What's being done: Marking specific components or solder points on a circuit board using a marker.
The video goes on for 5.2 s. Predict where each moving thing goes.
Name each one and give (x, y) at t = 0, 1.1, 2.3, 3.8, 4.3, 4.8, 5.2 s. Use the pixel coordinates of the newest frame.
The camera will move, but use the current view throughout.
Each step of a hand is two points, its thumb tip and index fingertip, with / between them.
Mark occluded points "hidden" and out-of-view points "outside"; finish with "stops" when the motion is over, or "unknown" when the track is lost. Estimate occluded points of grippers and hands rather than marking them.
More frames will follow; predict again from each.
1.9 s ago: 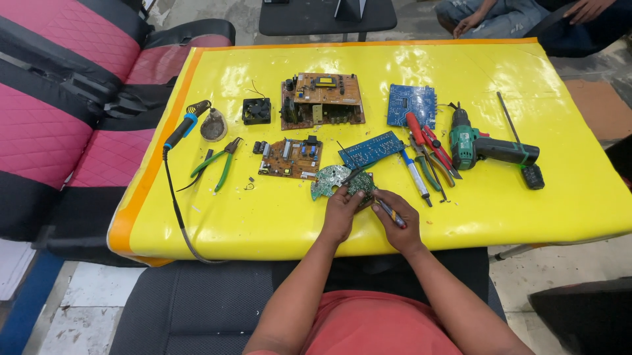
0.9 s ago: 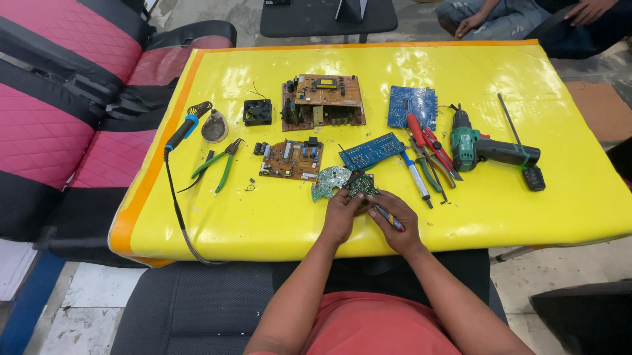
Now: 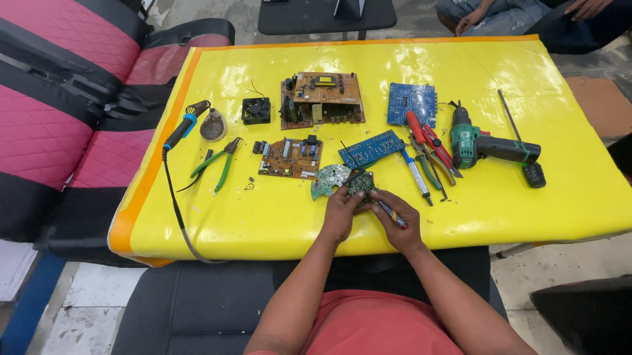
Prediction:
left hand: (365, 190)/(360, 193) (352, 189)/(353, 194) (350, 195)/(354, 180) (354, 192)/(353, 175) stops

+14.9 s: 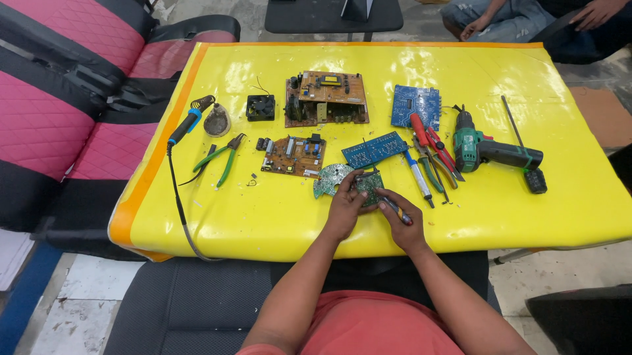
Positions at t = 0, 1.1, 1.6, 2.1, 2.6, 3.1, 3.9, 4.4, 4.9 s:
left hand: (366, 193)/(361, 168) (364, 192)/(363, 178) (359, 196)/(358, 176) (355, 195)/(354, 177) (359, 197)/(354, 175) (361, 197)/(355, 173) (361, 198)/(357, 177) (357, 191)/(356, 182) (361, 190)/(360, 179)

